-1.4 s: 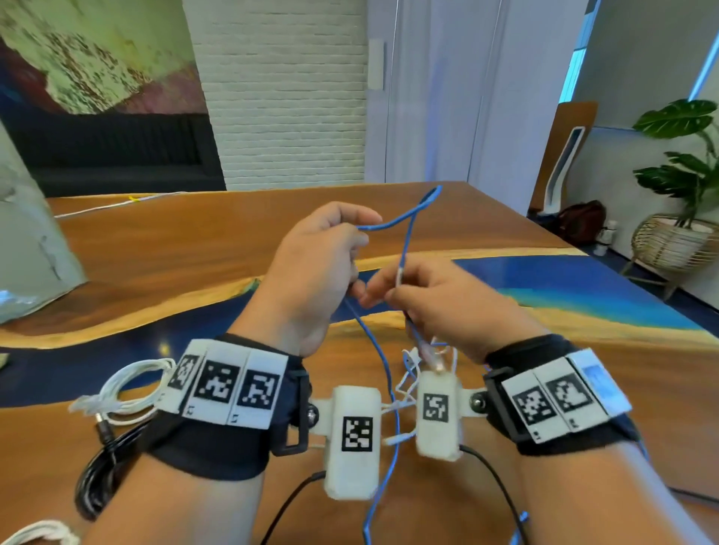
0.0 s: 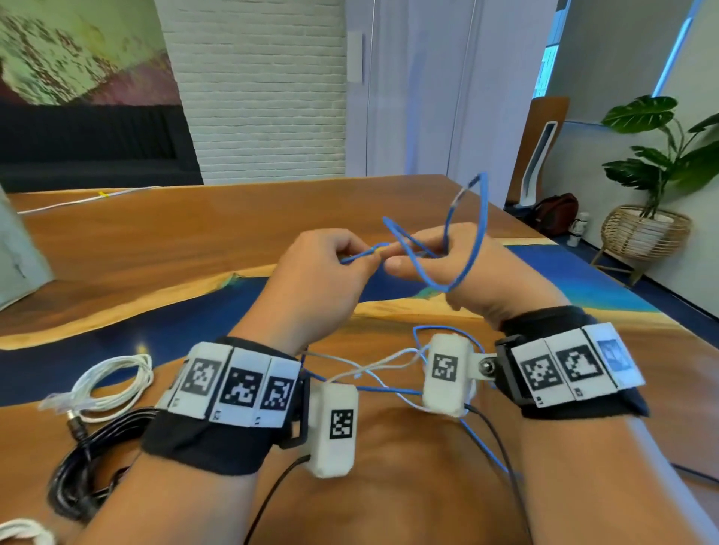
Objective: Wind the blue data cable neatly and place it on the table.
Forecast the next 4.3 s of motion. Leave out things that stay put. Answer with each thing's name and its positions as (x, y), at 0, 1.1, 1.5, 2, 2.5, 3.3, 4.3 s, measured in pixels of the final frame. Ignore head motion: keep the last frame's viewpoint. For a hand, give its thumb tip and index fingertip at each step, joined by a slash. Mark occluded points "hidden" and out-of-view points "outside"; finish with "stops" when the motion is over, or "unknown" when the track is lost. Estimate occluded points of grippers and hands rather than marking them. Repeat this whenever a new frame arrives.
blue data cable: (433, 253) (491, 250) (468, 246) (523, 233) (508, 246) (471, 276) (374, 265)
loose white cable: (365, 369) (301, 341) (289, 371) (293, 400) (300, 356) stops
left hand: (374, 253)/(372, 270) (363, 229)/(376, 255) (382, 258)/(379, 289) (391, 249)/(402, 269) (363, 269)/(375, 259) (373, 235)/(387, 246) (342, 233)/(331, 266)
right hand: (390, 263)/(388, 263) (414, 260)/(405, 241) (387, 218)/(372, 230) (454, 212)/(447, 228) (421, 219)/(438, 257) (420, 253)/(441, 292) (384, 219)/(386, 228)

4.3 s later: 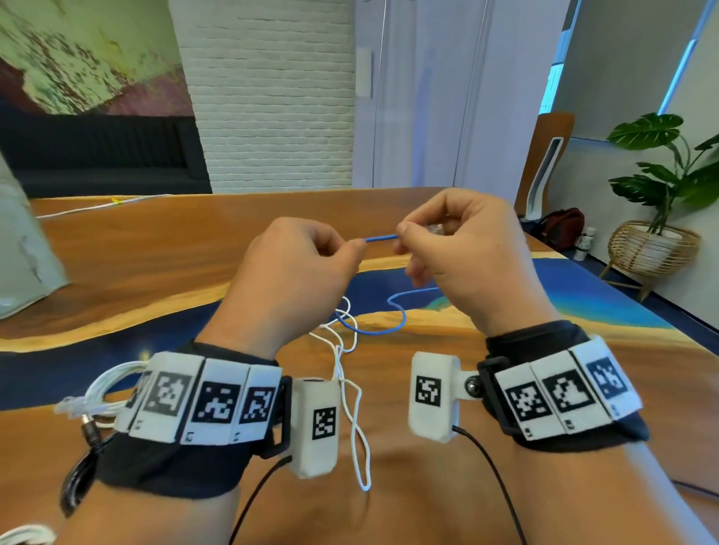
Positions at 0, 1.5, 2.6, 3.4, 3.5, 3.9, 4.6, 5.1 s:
blue data cable: (393, 275) (332, 247) (345, 251) (310, 247) (368, 260) (379, 244) (318, 240) (349, 234)
left hand: (362, 243)/(350, 276) (250, 156)/(284, 151) (322, 193)/(347, 172) (302, 203)/(320, 189) (348, 233)/(370, 234) (352, 198)/(391, 193) (294, 201)/(297, 183) (348, 236)/(365, 218)
right hand: (404, 230)/(406, 239) (353, 272)/(324, 265) (345, 299)/(346, 329) (351, 290)/(353, 316) (394, 234)/(394, 264) (392, 231)/(363, 217) (338, 303)/(369, 337) (355, 284)/(346, 288)

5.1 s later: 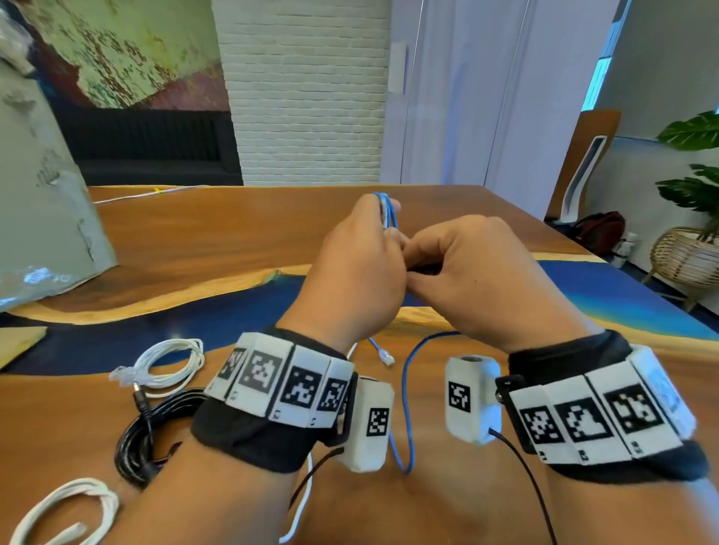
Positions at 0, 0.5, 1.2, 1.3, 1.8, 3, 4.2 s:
blue data cable: (389, 225) (395, 235) (413, 245) (415, 247) (448, 281) (418, 238) (423, 299)
left hand: (388, 227)/(404, 210) (390, 234)/(402, 256) (391, 213)/(396, 253) (386, 213)/(392, 253) (446, 233)/(441, 282) (388, 199)/(400, 226) (419, 257)/(418, 302)
right hand: (393, 274)/(384, 278) (406, 266)/(407, 263) (438, 228)/(418, 213) (448, 219)/(432, 208) (496, 205)/(485, 204) (445, 227)/(428, 224) (453, 255)/(450, 256)

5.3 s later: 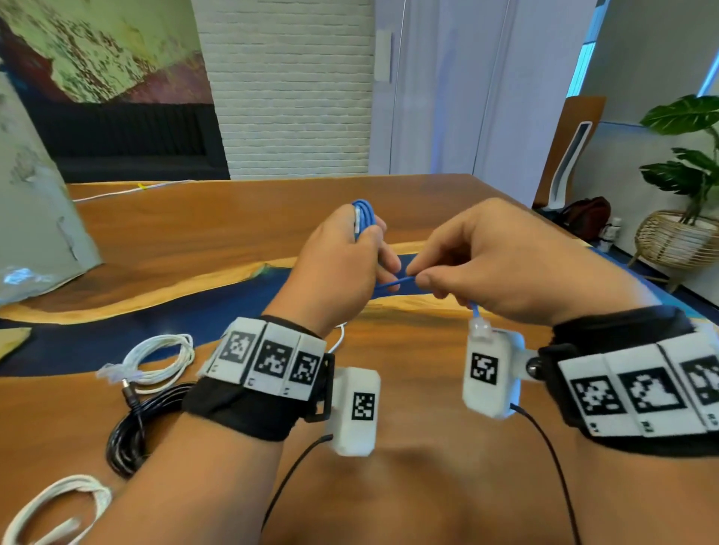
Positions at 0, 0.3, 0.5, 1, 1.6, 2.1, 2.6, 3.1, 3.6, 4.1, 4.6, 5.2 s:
blue data cable: (370, 242) (402, 282) (407, 295) (402, 273) (391, 266) (387, 252) (373, 249) (384, 252) (377, 243) (374, 214) (347, 207) (356, 226)
left hand: (369, 229)/(381, 235) (404, 265)/(409, 301) (417, 259)/(412, 305) (400, 238)/(393, 269) (385, 214)/(394, 253) (376, 200)/(376, 242) (372, 192)/(366, 240) (381, 177)/(367, 244) (364, 171)/(365, 236) (351, 152)/(342, 218) (335, 140)/(317, 208) (371, 172)/(339, 216)
right hand: (415, 274)/(410, 282) (427, 267)/(419, 267) (422, 268)/(420, 273) (419, 250)/(413, 253) (418, 230)/(382, 219) (394, 234)/(382, 213) (370, 249)/(376, 201) (380, 230)/(373, 216) (385, 233)/(371, 199) (376, 233)/(391, 201) (396, 209)/(405, 189) (378, 234)/(392, 237)

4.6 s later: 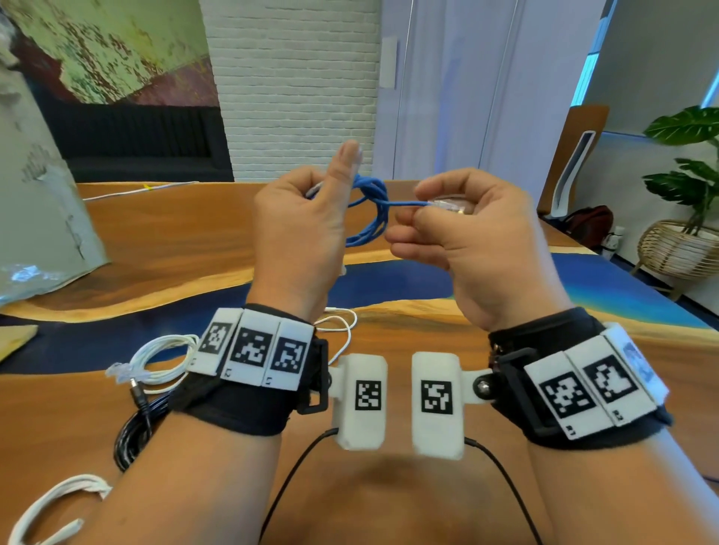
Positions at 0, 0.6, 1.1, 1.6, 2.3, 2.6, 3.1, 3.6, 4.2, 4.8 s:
blue data cable: (362, 210) (370, 230) (362, 246) (374, 235) (379, 218) (378, 228) (375, 236) (376, 236) (396, 248) (376, 238)
left hand: (353, 144)/(334, 211) (387, 176)/(354, 219) (369, 173)/(329, 229) (384, 176)/(374, 224) (375, 150)/(369, 214) (381, 163)/(375, 214) (384, 178)/(364, 225) (392, 179)/(357, 232) (414, 183)/(386, 237) (383, 167)/(367, 228)
right hand: (410, 213)/(419, 194) (392, 238)/(405, 241) (397, 237)/(399, 255) (414, 195)/(399, 215) (422, 183)/(416, 193) (404, 216)/(394, 205) (388, 221)/(382, 203) (376, 235)/(376, 211) (385, 237)/(378, 214) (398, 213)/(380, 234)

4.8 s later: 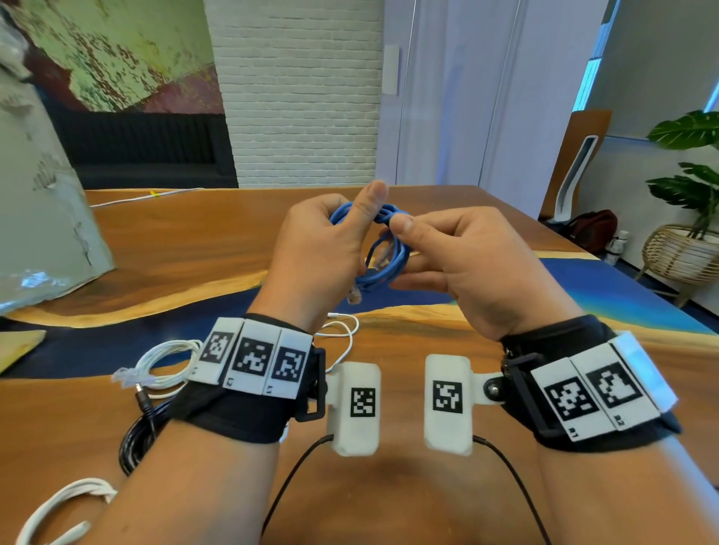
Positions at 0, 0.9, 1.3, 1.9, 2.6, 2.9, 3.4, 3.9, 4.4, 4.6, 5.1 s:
blue data cable: (376, 246) (371, 242) (364, 238) (400, 254) (396, 259) (381, 250) (388, 257) (397, 255) (381, 255) (384, 255) (388, 243)
left hand: (383, 177)/(367, 235) (391, 191)/(364, 229) (385, 196)/(356, 241) (395, 189)/(394, 240) (392, 202)/(385, 248) (374, 193)/(365, 242) (384, 201)/(384, 239) (392, 193)/(390, 249) (382, 197)/(367, 253) (387, 193)/(359, 254) (386, 177)/(363, 235)
right hand: (398, 221)/(380, 242) (433, 241)/(411, 245) (373, 244)/(375, 284) (437, 211)/(425, 217) (417, 207)/(399, 221) (417, 235)/(384, 218) (434, 214)/(440, 214) (394, 241)/(379, 234) (378, 244)/(368, 235) (386, 243)/(373, 248) (401, 232)/(380, 223)

